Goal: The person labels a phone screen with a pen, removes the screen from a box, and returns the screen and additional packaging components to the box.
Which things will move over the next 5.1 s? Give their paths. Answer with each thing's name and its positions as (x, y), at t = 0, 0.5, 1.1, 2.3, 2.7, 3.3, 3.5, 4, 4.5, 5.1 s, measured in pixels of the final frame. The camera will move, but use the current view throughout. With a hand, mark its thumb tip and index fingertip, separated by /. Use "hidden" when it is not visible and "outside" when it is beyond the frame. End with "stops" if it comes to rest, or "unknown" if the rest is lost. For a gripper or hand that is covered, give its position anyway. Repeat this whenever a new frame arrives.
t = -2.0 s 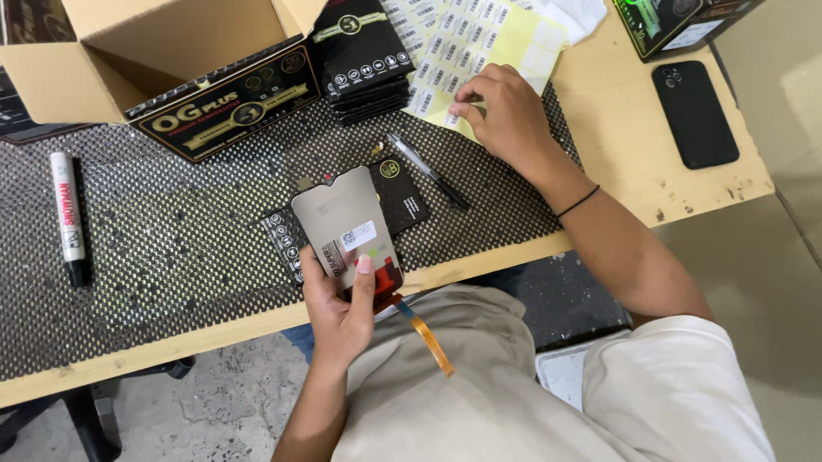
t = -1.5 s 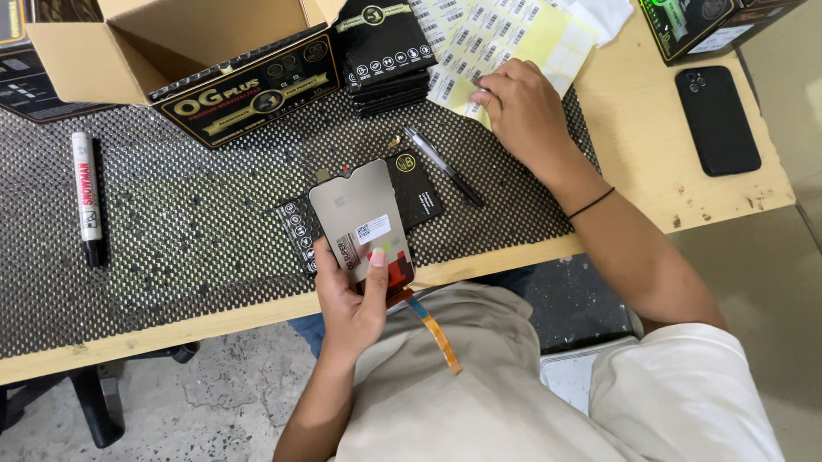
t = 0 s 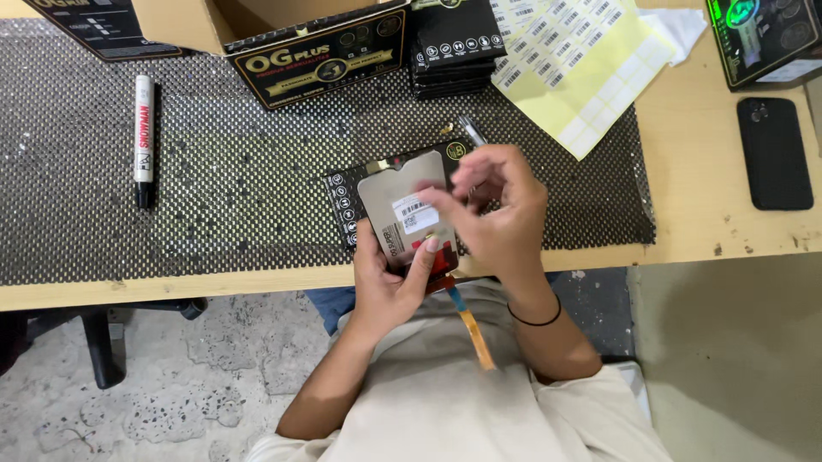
phone screen with silver back and orange flex cable: (408, 218) (428, 227) (407, 227) (400, 235) (399, 233) (399, 233) (397, 233) (398, 235) (392, 234) (407, 220)
white barcode sticker: (411, 207) (436, 212) (404, 215) (403, 224) (403, 223) (403, 223) (401, 223) (402, 226) (388, 220) (406, 197)
clear and black pen: (473, 132) (473, 132) (497, 150) (492, 250) (489, 248) (488, 247) (484, 246) (481, 248) (549, 185) (527, 163)
left hand: (435, 240)/(407, 219) (448, 254)/(425, 228) (428, 239)/(404, 213) (417, 235)/(400, 223) (415, 231)/(400, 220) (413, 231)/(399, 228) (414, 230)/(400, 227) (416, 233)/(400, 230) (399, 228)/(379, 210) (400, 222)/(373, 193)
right hand: (421, 194)/(462, 164) (414, 225)/(445, 158) (505, 178)/(508, 166) (430, 209)/(451, 236) (432, 207)/(450, 234) (434, 207)/(450, 235) (433, 205)/(451, 232) (433, 208)/(450, 239) (526, 177)/(533, 200) (496, 218)/(513, 170)

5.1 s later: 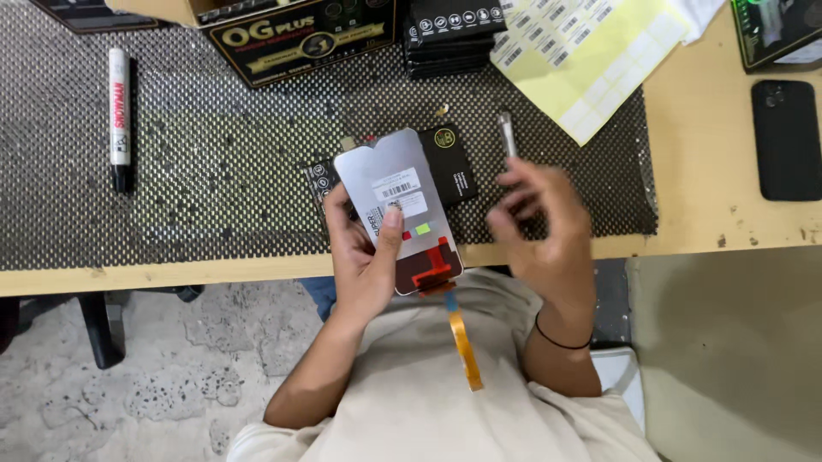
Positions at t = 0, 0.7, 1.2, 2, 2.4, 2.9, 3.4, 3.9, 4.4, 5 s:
phone screen with silver back and orange flex cable: (397, 209) (457, 219) (562, 162) (514, 177) hidden hidden hidden hidden hidden hidden
white barcode sticker: (396, 185) (469, 197) (606, 156) hidden hidden hidden hidden hidden hidden hidden
flat black OG Plus screen box: (432, 164) (432, 164) (409, 185) (435, 183) outside outside hidden hidden hidden hidden
flat black OG Plus screen box: (453, 15) (453, 15) (453, 15) (453, 15) (453, 15) outside outside (441, 78) (446, 95) (388, 125)
phone screen with silver back and orange flex cable: hidden hidden hidden hidden hidden hidden hidden hidden (517, 57) (554, 47)
left hand: (389, 212)/(361, 181) (423, 215)/(435, 160) (438, 238)/(408, 129) (463, 232)/(426, 127) outside outside (463, 135)/outside (449, 132)/(456, 11) (451, 150)/(462, 39) (480, 149)/(457, 115)
right hand: (490, 208)/(509, 157) (461, 259)/(527, 134) (538, 192)/(673, 141) (490, 207)/(512, 168) (507, 72)/outside (500, 14)/outside (437, 146)/(443, 100) (538, 41)/(518, 57) (500, 72)/(500, 86) outside

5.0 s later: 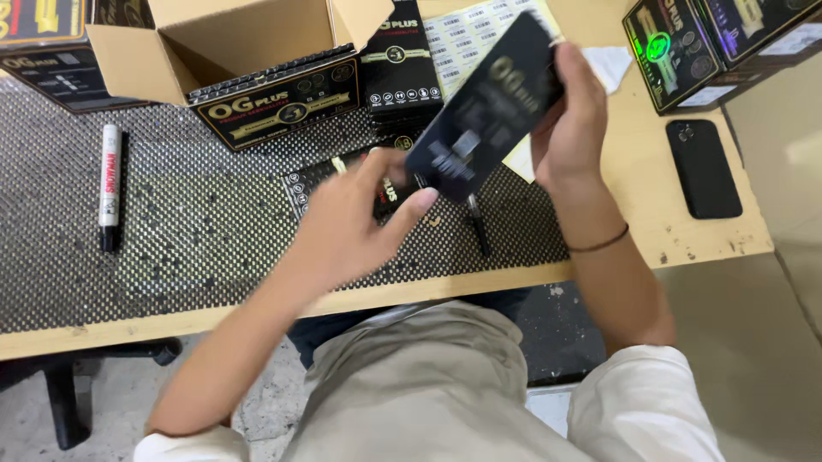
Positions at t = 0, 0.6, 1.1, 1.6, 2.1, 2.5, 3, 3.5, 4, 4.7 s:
flat black OG Plus screen box: (353, 177) (309, 202) stops
phone screen with silver back and orange flex cable: (485, 108) (424, 236) (400, 224) (373, 195) (375, 198) (384, 202) (388, 208) (387, 207) (376, 203) (384, 221)
clear OG Plus protective film: (485, 108) (424, 236) (396, 256) (455, 296) (462, 299) (467, 300) (465, 300) (459, 299) (450, 301) (452, 305)
left hand: (429, 192)/(412, 165) (421, 310)/(393, 276) (414, 290)/(392, 267) (406, 275)/(370, 245) (400, 277)/(370, 238) (403, 287)/(368, 248) (402, 294)/(370, 257) (401, 292)/(369, 254) (398, 288)/(366, 253) (400, 295)/(365, 258)
right hand: (567, 49)/(547, 61) (478, 186)/(479, 171) (407, 281)/(416, 296) (522, 279)/(527, 281) (529, 281)/(529, 275) (537, 283)/(535, 278) (530, 288)/(534, 280) (522, 284)/(526, 280) (512, 290)/(516, 290) (516, 290)/(519, 286)

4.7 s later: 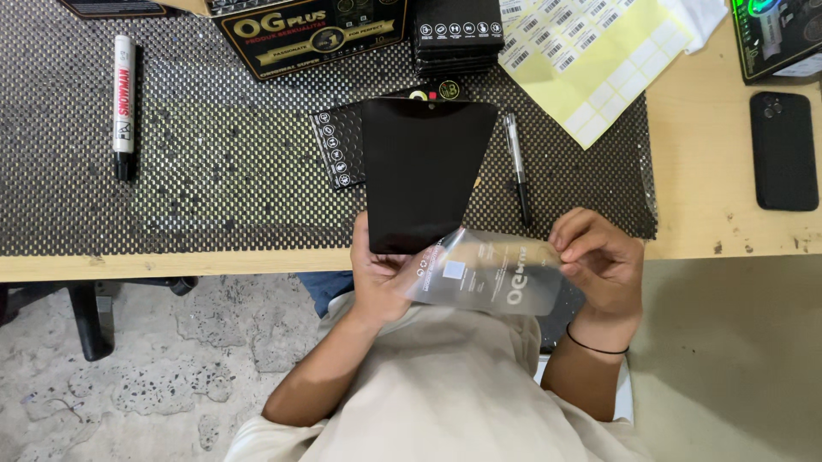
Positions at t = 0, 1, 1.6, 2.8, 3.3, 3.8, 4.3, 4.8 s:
phone screen with silver back and orange flex cable: (423, 173) (418, 183) (436, 177) outside outside (591, 10) (566, 11) (457, 96)
clear OG Plus protective film: (485, 272) (474, 281) (486, 271) (563, 210) (564, 213) (561, 212) (560, 211) (534, 274)
left hand: (432, 255)/(399, 212) (439, 270)/(399, 210) (435, 249)/(407, 222) (525, 168)/(460, 87) (529, 170)/(466, 87) (526, 175)/(464, 101) (510, 175)/(451, 108) (447, 232)/(403, 151)
right hand: (559, 264)/(563, 260) (543, 280)/(549, 277) (551, 273)/(557, 271) (653, 254)/(660, 241) (649, 252)/(657, 239) (645, 255)/(656, 238) (664, 246)/(669, 232) (641, 278)/(649, 277)

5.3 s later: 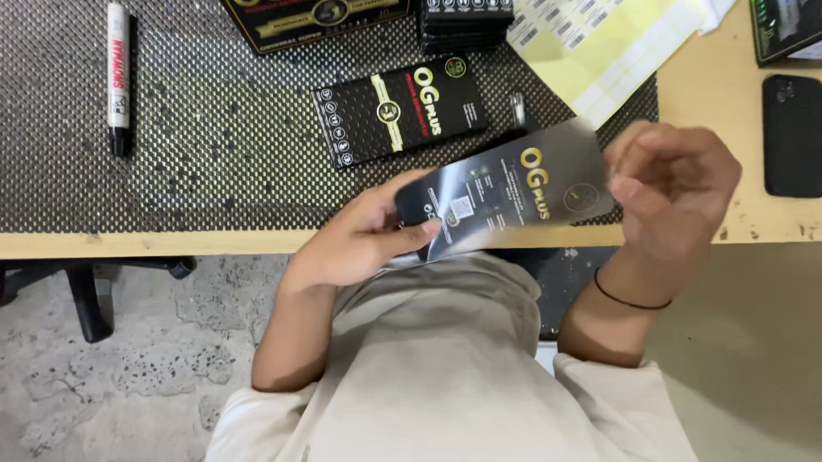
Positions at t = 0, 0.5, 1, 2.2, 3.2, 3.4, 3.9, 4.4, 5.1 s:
phone screen with silver back and orange flex cable: (498, 193) (489, 235) (459, 231) (506, 209) (468, 145) (469, 149) (470, 158) (484, 213) (461, 161)
clear OG Plus protective film: (509, 190) (503, 198) (465, 203) (509, 210) (468, 145) (469, 149) (470, 158) (484, 213) hidden
left hand: (438, 227)/(456, 181) (422, 191)/(453, 189) (378, 161)/(405, 182) (424, 197)/(455, 184) (393, 179)/(424, 152) (396, 181)/(421, 158) (392, 185)/(419, 162) (388, 196)/(420, 183) (437, 209)/(445, 174)
right hand: (611, 180)/(645, 142) (618, 173)/(631, 140) (586, 196)/(607, 182) (610, 214)/(647, 191) (431, 231)/(418, 236) (454, 216)/(445, 221) (540, 169)/(529, 168) (546, 213)/(572, 193) (502, 175)/(514, 102)

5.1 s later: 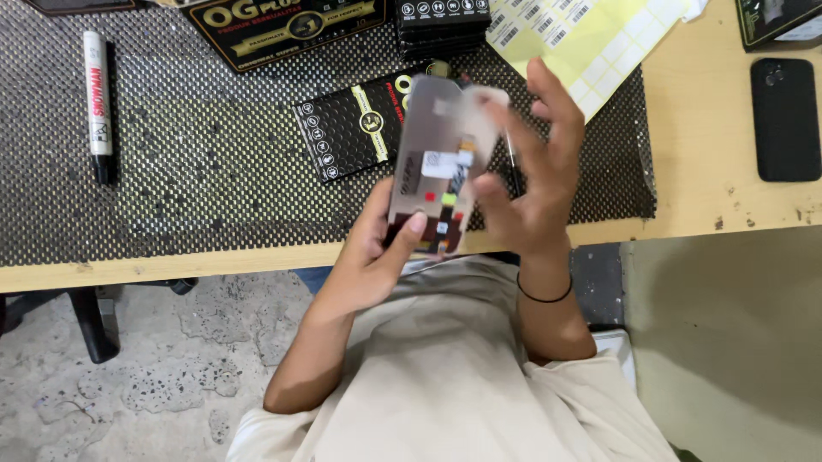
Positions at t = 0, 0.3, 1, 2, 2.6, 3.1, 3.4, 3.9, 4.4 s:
phone screen with silver back and orange flex cable: (442, 167) (428, 151) (426, 158) (463, 164) (499, 127) (471, 126) (470, 125) (457, 127) (455, 128)
left hand: (421, 217)/(427, 180) (435, 223)/(415, 170) (425, 217)/(425, 179) (396, 324)/(445, 259) (461, 271)/(400, 228) (435, 262)/(450, 273) (435, 254)/(449, 272) (456, 258)/(453, 242) (464, 260)/(456, 243)
right hand: (481, 180)/(490, 105) (448, 184)/(457, 174) (437, 215)/(462, 223) (467, 228)/(474, 205) (498, 210)/(499, 196) (481, 188)/(480, 175) (478, 187)/(477, 177) (467, 190)/(465, 183) (462, 188)/(460, 181)

